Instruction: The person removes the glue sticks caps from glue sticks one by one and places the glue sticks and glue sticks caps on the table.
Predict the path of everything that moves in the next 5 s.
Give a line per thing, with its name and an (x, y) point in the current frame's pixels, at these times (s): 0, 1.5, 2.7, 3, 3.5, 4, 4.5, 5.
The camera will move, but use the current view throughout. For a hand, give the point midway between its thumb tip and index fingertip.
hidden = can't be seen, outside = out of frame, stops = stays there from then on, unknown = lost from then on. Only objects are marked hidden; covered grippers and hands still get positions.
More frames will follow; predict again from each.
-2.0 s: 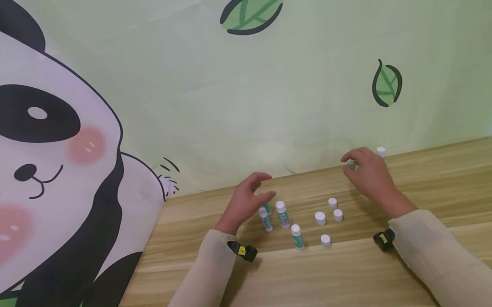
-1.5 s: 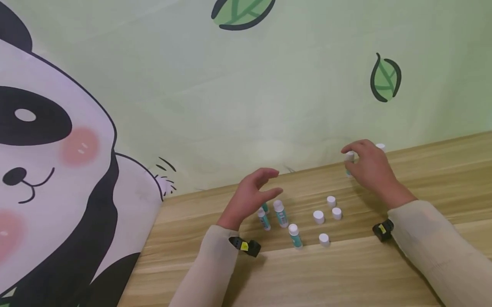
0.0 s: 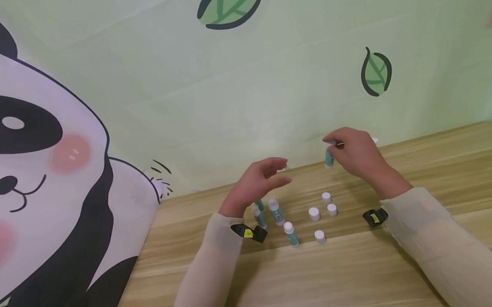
teal and white glue stick: (329, 158) (300, 182) (294, 182) (294, 185) (296, 188) (297, 198) (297, 189) (292, 181)
white glue stick cap: (331, 143) (297, 170) (290, 168) (290, 170) (292, 176) (294, 186) (293, 172) (288, 166)
left hand: (283, 168) (298, 178) (295, 178) (294, 182) (296, 184) (295, 193) (296, 183) (291, 174)
right hand: (318, 145) (285, 171) (281, 169) (279, 172) (281, 175) (286, 184) (280, 173) (279, 168)

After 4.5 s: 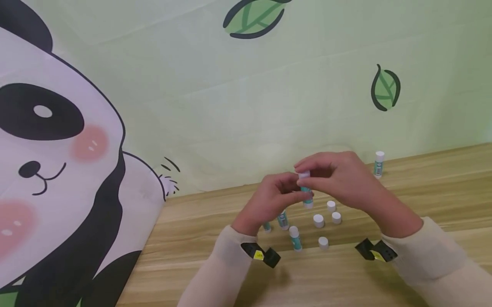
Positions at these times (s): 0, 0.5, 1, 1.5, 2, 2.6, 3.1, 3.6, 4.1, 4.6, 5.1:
teal and white glue stick: (307, 193) (303, 184) (306, 189) (307, 198) (305, 210) (305, 187) (307, 189) (307, 203) (307, 199) (303, 182) (304, 192)
white glue stick cap: (304, 176) (300, 170) (302, 175) (303, 183) (302, 193) (304, 173) (306, 175) (305, 190) (305, 184) (306, 170) (304, 179)
left hand: (304, 187) (300, 179) (305, 185) (304, 192) (303, 205) (304, 186) (304, 189) (305, 197) (304, 193) (302, 184) (303, 187)
right hand: (290, 177) (290, 172) (292, 176) (292, 180) (295, 191) (293, 175) (294, 177) (294, 187) (292, 184) (294, 172) (295, 177)

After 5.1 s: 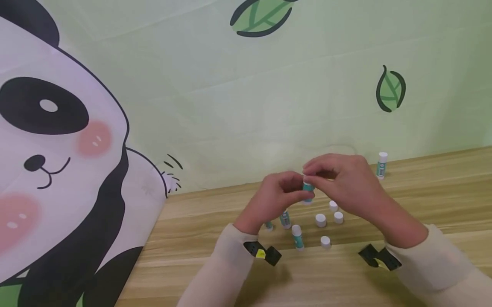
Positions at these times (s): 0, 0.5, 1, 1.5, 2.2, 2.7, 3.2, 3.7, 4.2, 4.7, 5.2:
teal and white glue stick: (307, 191) (305, 210) (299, 228) (299, 224) (281, 178) (265, 172) (259, 183) (257, 195) stops
white glue stick cap: (308, 178) (305, 193) (301, 210) (305, 200) (307, 178) (317, 173) (333, 190) (336, 193) (338, 196) (341, 199) (344, 198)
left hand: (307, 187) (302, 204) (298, 223) (297, 218) (281, 178) (265, 171) (259, 182) (257, 193) (255, 196) (256, 195) (254, 186)
right hand: (299, 176) (298, 190) (300, 204) (303, 197) (302, 177) (309, 175) (325, 188) (331, 195) (331, 196) (329, 193) (333, 173)

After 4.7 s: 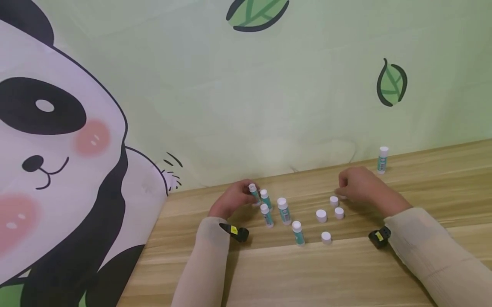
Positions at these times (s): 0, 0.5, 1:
left hand: (256, 192) (255, 183) (259, 175)
right hand: (330, 190) (333, 169) (343, 157)

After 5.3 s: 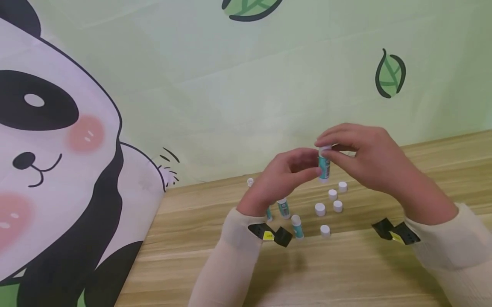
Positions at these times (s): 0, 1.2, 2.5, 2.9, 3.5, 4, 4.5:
teal and white glue stick: (324, 167) (318, 171) (316, 178) (315, 174) (312, 190) (311, 195) (294, 175)
white glue stick cap: (324, 150) (318, 158) (314, 162) (315, 158) (311, 175) (310, 177) (314, 161)
left hand: (315, 162) (316, 169) (314, 174) (312, 172) (308, 188) (305, 193) (291, 175)
right hand: (312, 151) (307, 157) (304, 163) (304, 160) (302, 175) (301, 176) (307, 161)

